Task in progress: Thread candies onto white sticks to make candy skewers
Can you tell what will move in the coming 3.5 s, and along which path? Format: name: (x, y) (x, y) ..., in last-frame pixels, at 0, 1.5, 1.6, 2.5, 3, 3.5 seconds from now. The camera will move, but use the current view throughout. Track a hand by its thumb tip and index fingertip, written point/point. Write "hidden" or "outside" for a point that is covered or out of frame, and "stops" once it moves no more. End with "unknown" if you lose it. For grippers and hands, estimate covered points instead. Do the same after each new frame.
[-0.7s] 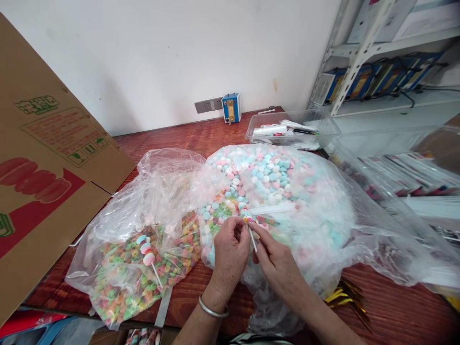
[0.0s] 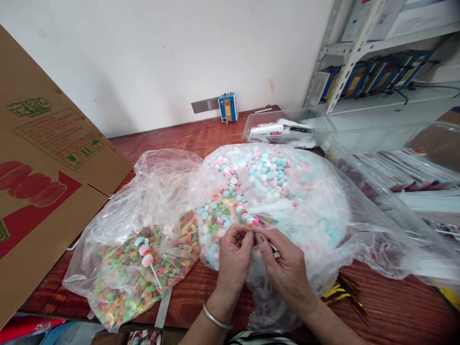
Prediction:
candy skewer in printed wrapper: (249, 221) (246, 230) (247, 230) (249, 230) (240, 223) (249, 221)
left hand: (253, 230)/(251, 232) (247, 244)/(252, 242) (249, 246)/(253, 244) (261, 240)/(247, 222) (247, 235)/(232, 225) (247, 229)/(248, 235)
right hand: (259, 239)/(251, 228) (258, 256)/(248, 246) (258, 255)/(250, 252) (265, 257)/(256, 256) (259, 264)/(254, 278) (257, 262)/(255, 281)

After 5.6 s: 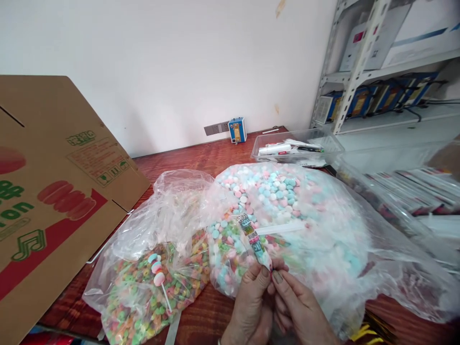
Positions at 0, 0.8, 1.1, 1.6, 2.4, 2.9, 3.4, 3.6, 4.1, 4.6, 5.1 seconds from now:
candy skewer in printed wrapper: (257, 248) (256, 252) (256, 249) (258, 252) (253, 250) (279, 265) (320, 285) (324, 283) (316, 279) (311, 270) (299, 257)
gold twist tie: hidden hidden hidden hidden hidden outside outside (318, 300) (300, 295) (295, 285) (296, 281)
left hand: (268, 266)/(275, 264) (274, 276)/(281, 274) (266, 272)/(273, 263) (273, 274)/(273, 262) (275, 278)/(269, 274) (300, 305)/(298, 302) (289, 286)/(299, 295) (294, 288)/(306, 287) (293, 290)/(298, 275) (290, 284)/(294, 281) (299, 284)/(290, 279)
right hand: (274, 274)/(269, 293) (276, 298)/(265, 285) (275, 289)/(272, 304) (275, 272)/(275, 287) (361, 331)/(358, 341) outside outside (338, 311)/(335, 323) (308, 299)/(308, 314) (306, 295)/(304, 308) (305, 287)/(302, 290)

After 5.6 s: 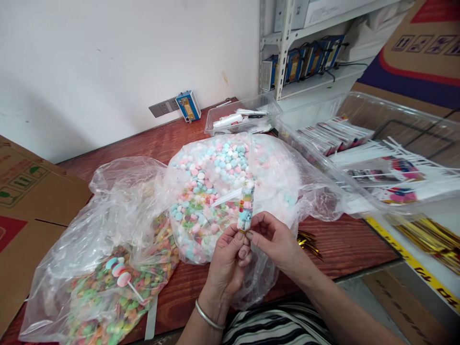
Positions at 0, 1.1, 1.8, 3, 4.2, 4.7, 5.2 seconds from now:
candy skewer in printed wrapper: (245, 211) (246, 210) (241, 208) (233, 241) hidden hidden hidden
gold twist tie: (244, 233) (243, 230) (238, 225) (241, 259) hidden hidden hidden
left hand: (245, 232)/(243, 230) (240, 229)/(243, 230) (239, 229)/(242, 226) (199, 232)/(251, 237) unknown
right hand: (247, 233)/(252, 228) (250, 234)/(252, 241) (241, 226)/(239, 229) (251, 250)/(248, 259) (223, 219)/(224, 221) (232, 210)/(231, 207) (201, 273)/(195, 274)

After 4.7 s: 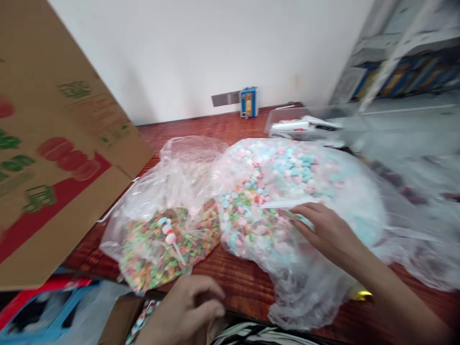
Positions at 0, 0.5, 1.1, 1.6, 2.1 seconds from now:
bare candy skewer on white stick: (170, 236) (170, 236) (172, 236) (203, 243) (216, 252)
white round candy: hidden hidden hidden (165, 222) (185, 228)
left hand: (218, 303)/(219, 306) (158, 226)/(160, 223) (153, 220)/(160, 217) (168, 221)/(171, 220) (180, 228)/(185, 220)
right hand: (293, 219)/(289, 215) (254, 268)/(245, 266) (186, 250)/(185, 258) (214, 258)/(218, 275) (231, 269)/(233, 288)

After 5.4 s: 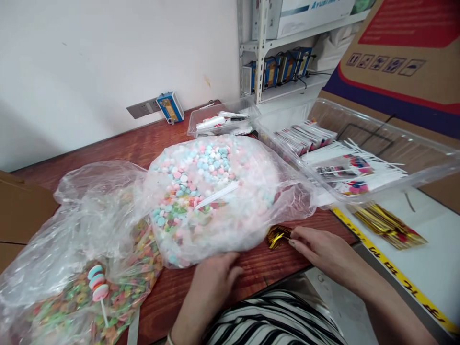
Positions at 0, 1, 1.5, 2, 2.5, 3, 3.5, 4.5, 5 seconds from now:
clear printed wrapper: (341, 173) (338, 176) (335, 172) (329, 152) (189, 243) (170, 261) (189, 248) (176, 259) (169, 268)
right hand: (293, 240)/(294, 246) (327, 165)/(327, 161) (326, 160)/(326, 155) (328, 143)/(318, 145) (212, 232)/(206, 215) (190, 249)/(202, 256) (205, 231)/(212, 249) (182, 277)/(183, 276) (171, 293)/(173, 296)

